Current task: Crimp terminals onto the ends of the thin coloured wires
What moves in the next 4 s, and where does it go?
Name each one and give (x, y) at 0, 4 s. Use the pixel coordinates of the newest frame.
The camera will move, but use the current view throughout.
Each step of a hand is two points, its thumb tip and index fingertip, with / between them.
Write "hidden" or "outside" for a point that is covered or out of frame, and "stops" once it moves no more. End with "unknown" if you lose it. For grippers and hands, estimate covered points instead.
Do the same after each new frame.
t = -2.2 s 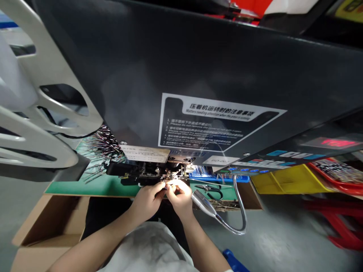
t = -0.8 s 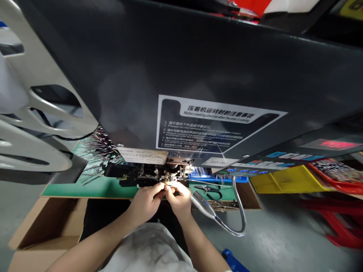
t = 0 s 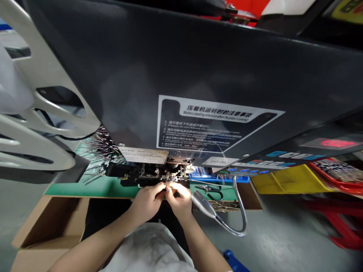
left hand: (164, 191)/(169, 192) (130, 226)/(140, 207)
right hand: (169, 188)/(167, 187) (144, 211)/(143, 211)

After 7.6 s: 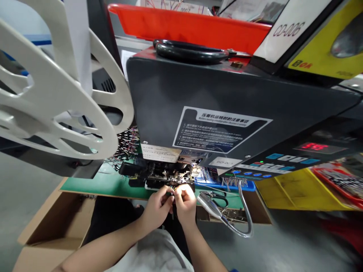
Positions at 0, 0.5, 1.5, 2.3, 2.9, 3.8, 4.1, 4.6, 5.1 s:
right hand: (176, 189)/(177, 194) (174, 188)/(176, 195) (174, 186)/(172, 185) (175, 187)/(173, 186) (174, 188)/(174, 188) (175, 188)/(176, 194) (174, 187)/(174, 188) stops

